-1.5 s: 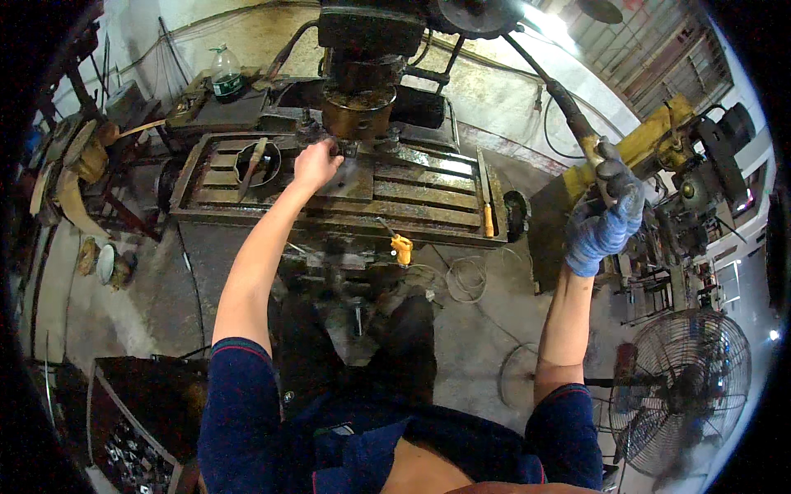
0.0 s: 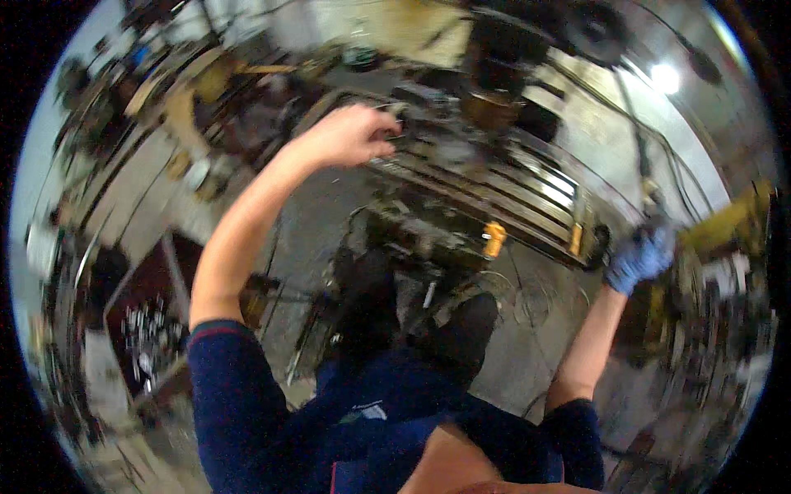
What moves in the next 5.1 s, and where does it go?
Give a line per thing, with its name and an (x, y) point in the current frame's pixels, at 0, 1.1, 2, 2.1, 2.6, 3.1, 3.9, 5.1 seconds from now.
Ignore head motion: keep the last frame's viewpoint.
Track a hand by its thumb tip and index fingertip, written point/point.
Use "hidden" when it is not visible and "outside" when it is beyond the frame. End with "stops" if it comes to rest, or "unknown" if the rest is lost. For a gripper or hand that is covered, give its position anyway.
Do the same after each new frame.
yellow air blow gun: (494, 235) (494, 235) (494, 235) (496, 235) (542, 225) (492, 173) (438, 269) (491, 228)
long feed lever with pipe handle: (644, 167) (678, 151) (704, 114) stops
small square metal part: (391, 128) (158, 311) hidden hidden hidden hidden hidden hidden
small square metal part: hidden hidden (184, 87) (283, 48) (422, 214) (354, 231) (383, 238) (398, 247)
left hand: (386, 152)/(390, 131) (156, 325)/(156, 315) (165, 99)/(184, 85) (263, 55)/(287, 48) (412, 208)/(419, 206) (350, 217)/(355, 223) (380, 230)/(386, 229) (394, 241)/(398, 239)
right hand: (652, 218)/(650, 209) (701, 197)/(703, 176) (508, 247)/(504, 250) (498, 247)/(492, 249) (516, 238)/(535, 227) (491, 194)/(509, 200) (439, 295)/(460, 294) (485, 254)/(494, 258)

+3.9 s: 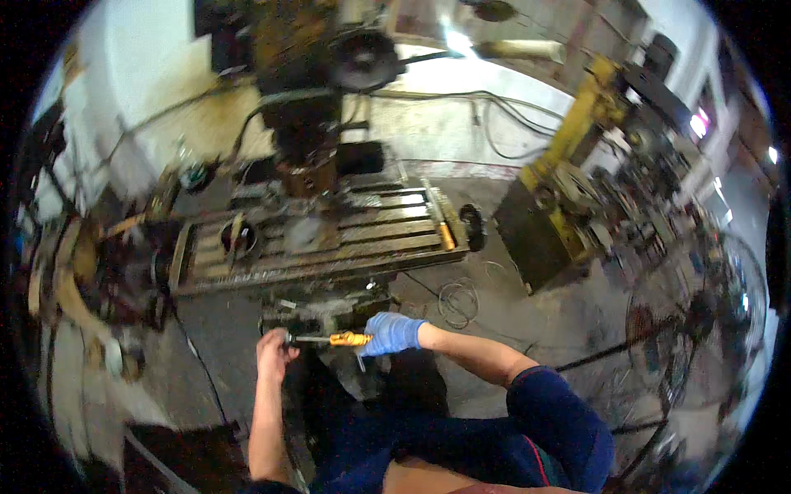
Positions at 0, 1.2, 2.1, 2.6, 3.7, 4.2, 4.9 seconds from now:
yellow air blow gun: (345, 338) (364, 279) (377, 278) stops
long feed lever with pipe handle: (488, 49) (488, 49) (488, 49) (488, 49) (467, 126) (466, 116) (471, 123)
wooden-handled oil brush: (235, 238) (235, 238) (235, 238) (235, 238) (235, 238) (237, 232) (251, 239)
small square metal part: (288, 340) (303, 341) (310, 219) (309, 208) stops
left hand: (283, 334)/(287, 330) (299, 337)/(301, 332) (310, 228)/(310, 218) (310, 216)/(299, 211) (310, 214)/(297, 210) (254, 236)/(252, 233) (240, 250)/(242, 247)
right hand: (361, 357)/(378, 345) (373, 302)/(384, 299) (450, 304)/(453, 302) (475, 277)/(478, 275) (529, 161)/(503, 156) (541, 150)/(515, 142) (541, 156)/(514, 150)

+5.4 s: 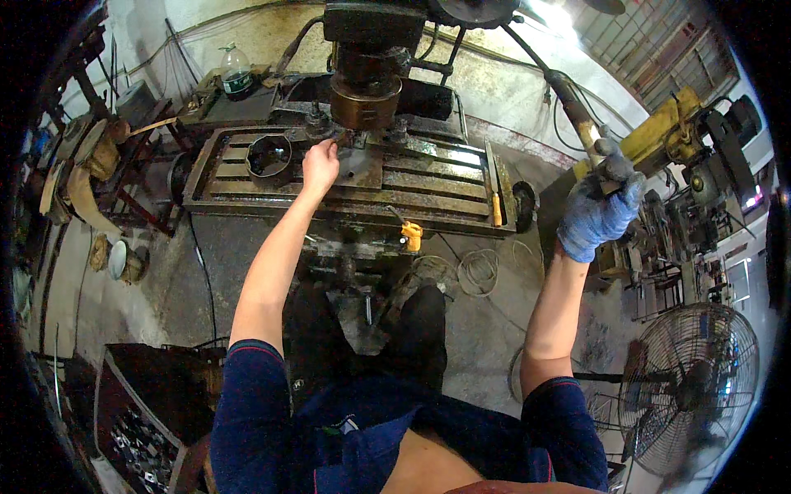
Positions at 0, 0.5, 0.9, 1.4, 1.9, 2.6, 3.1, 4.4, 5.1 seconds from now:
yellow air blow gun: (410, 231) (410, 231) (410, 231) (410, 231) (410, 231) (410, 231) (410, 231) (385, 269) (349, 297)
long feed lever with pipe handle: (573, 107) (560, 116) (552, 121) (557, 121) (560, 104) hidden hidden (616, 20) (616, 20)
wooden-handled oil brush: (342, 141) (343, 148) (346, 156) (353, 157) (349, 147) (345, 143) (280, 140) (263, 157) (263, 157)
small square metal part: (358, 141) (358, 141) (358, 141) (358, 141) (358, 141) (358, 141) (358, 141) (290, 248) (306, 255)
left hand: (333, 145)/(331, 141) (330, 155)/(330, 152) (330, 166)/(332, 163) (334, 168)/(335, 161) (337, 162)/(335, 152) (332, 156)/(330, 151) (269, 159)/(266, 152) (282, 251)/(283, 240) (297, 252)/(301, 246)
right hand: (638, 178)/(610, 165) (620, 193)/(588, 187) (603, 196)/(573, 195) (613, 190)/(581, 181) (615, 159)/(606, 138) unknown

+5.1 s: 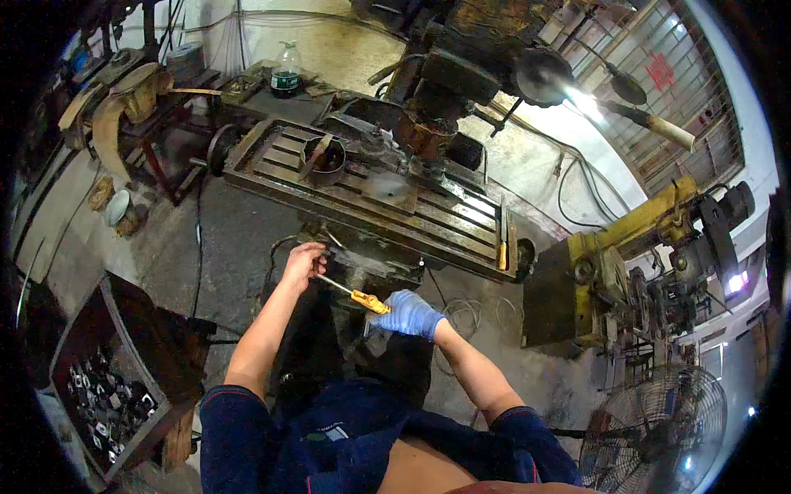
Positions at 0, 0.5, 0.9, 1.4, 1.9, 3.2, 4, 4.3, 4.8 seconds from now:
yellow air blow gun: (366, 300) (420, 224) (422, 208) (350, 318) (359, 319) (431, 265) (409, 291) (375, 317) (430, 295)
small square metal part: (321, 258) (313, 257) (310, 254) (304, 277) (316, 281) (83, 408) hidden hidden hidden
small square metal part: hidden hidden hidden hidden hidden hidden (93, 399) (118, 280) (350, 244)
left hand: (318, 251)/(323, 247) (311, 251)/(315, 247) (309, 250)/(313, 246) (307, 257)/(313, 255) (317, 263)/(321, 260) (93, 406)/(77, 390) (98, 408)/(84, 389) (117, 293)/(118, 272) (359, 227)/(355, 235)
right hand: (371, 320)/(393, 317) (419, 239)/(437, 245) (420, 221)/(435, 227) (358, 339)/(376, 336) (365, 339)/(382, 338) (427, 286)/(437, 291) (405, 310)/(415, 311) (376, 337)/(383, 327) (425, 316)/(434, 314)

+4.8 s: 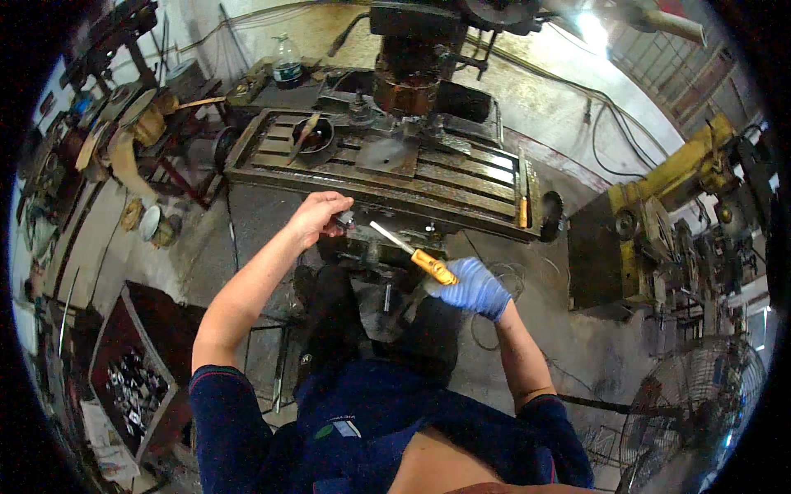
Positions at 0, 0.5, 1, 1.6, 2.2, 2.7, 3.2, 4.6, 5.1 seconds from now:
yellow air blow gun: (429, 263) (438, 220) stops
long feed lever with pipe handle: (633, 15) (633, 15) (633, 15) (633, 15) (633, 15) (633, 15) (590, 89) (578, 109) (571, 119)
small square metal part: (345, 219) (397, 144) (385, 147) (388, 144) (399, 134) (391, 130) (398, 131) (279, 139) (147, 209)
left hand: (351, 200)/(349, 208) (384, 159)/(398, 148) (380, 152)/(383, 134) (386, 152)/(386, 143) (399, 143)/(398, 134) (389, 137)/(377, 130) (397, 137)/(385, 128) (283, 147)/(277, 135) (158, 209)/(153, 212)
right hand: (427, 287)/(443, 283) (429, 232)/(435, 227) (463, 265)/(466, 262) (469, 279)/(470, 275) (500, 267)/(502, 262) (661, 100)/(664, 81) (670, 171)/(640, 151) (630, 175)/(604, 172) (607, 187)/(587, 180)

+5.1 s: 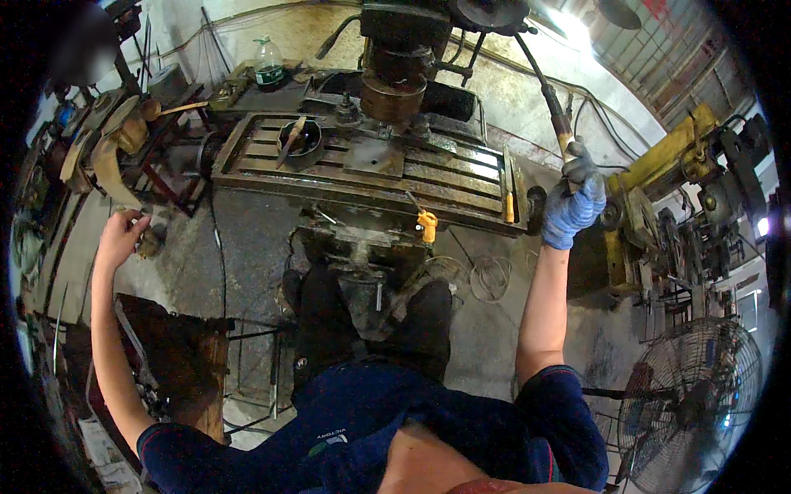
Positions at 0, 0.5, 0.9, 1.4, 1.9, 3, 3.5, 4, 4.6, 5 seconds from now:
yellow air blow gun: (426, 222) (426, 222) (426, 222) (426, 222) (426, 222) (420, 287) (400, 266) (409, 161) (441, 212) (422, 222)
long feed lever with pipe handle: (557, 117) (565, 122) (569, 103) (614, 98) (613, 49) stops
small square metal part: (135, 221) (92, 281) (100, 374) hidden hidden hidden hidden hidden hidden hidden
small square metal part: hidden hidden hidden hidden hidden (355, 259) (327, 257) (323, 255) (358, 187) (368, 156)
left hand: (146, 220)/(141, 223) (100, 274)/(95, 275) (107, 381)/(97, 364) (124, 392)/(113, 391) (115, 398)/(104, 388) (355, 248)/(359, 247) (330, 246)/(331, 247) (321, 247)/(319, 249) (356, 187)/(352, 186) (363, 160)/(364, 151)
right hand: (591, 180)/(571, 174) (592, 159)/(584, 138) (608, 137)/(616, 130) (657, 131)/(664, 120) (473, 228)/(471, 226) (423, 306)/(443, 303) (402, 287)/(421, 289) (411, 179)/(429, 182) (439, 239)/(443, 234) (419, 232)/(430, 232)

